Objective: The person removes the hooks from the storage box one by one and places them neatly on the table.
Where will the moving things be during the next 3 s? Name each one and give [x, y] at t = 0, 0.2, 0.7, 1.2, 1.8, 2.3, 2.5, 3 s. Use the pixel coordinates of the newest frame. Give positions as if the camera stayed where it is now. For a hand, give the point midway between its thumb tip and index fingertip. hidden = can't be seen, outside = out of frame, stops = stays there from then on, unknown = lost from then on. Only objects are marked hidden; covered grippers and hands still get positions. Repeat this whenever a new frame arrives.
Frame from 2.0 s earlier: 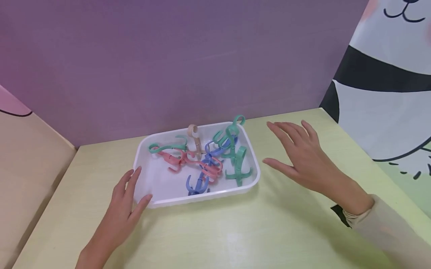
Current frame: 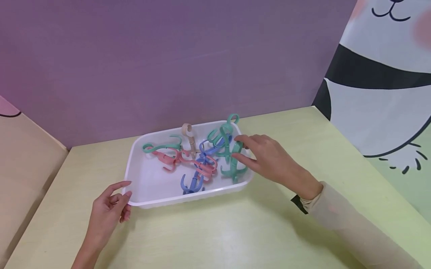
green plastic hook: [234, 162] [234, 160] [237, 152] [242, 143] [247, 129] [249, 117] [250, 113] [256, 114]
right hand: [243, 150] [244, 148] [248, 140] [252, 131] [257, 116] [259, 101] [260, 97] [265, 100]

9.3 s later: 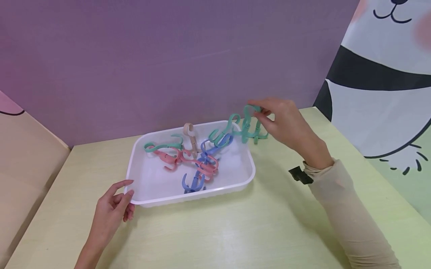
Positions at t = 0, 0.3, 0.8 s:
green plastic hook: [246, 124] [254, 120] [266, 113]
right hand: [257, 112] [266, 106] [278, 99]

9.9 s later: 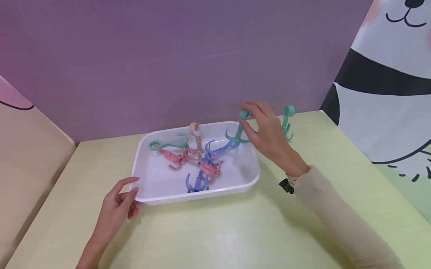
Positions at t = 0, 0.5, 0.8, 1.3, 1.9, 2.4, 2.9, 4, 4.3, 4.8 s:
green plastic hook: [239, 131] [249, 128] [260, 125] [274, 119] [297, 110] [312, 106] [315, 108] [305, 126] stops
right hand: [248, 115] [260, 114] [271, 111] [286, 105] [310, 94] [327, 89] [327, 90] [311, 110] stops

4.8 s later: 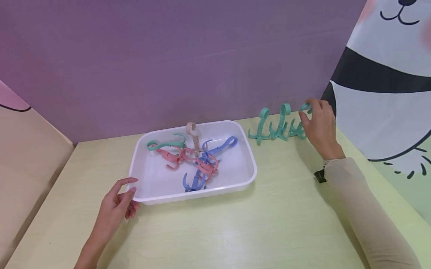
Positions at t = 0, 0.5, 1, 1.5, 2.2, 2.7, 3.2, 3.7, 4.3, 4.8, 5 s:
right hand: [308, 108] [309, 103] [302, 100] [285, 106] [249, 123] [237, 133] [235, 143] [239, 145] [239, 142] [238, 137] [239, 136]

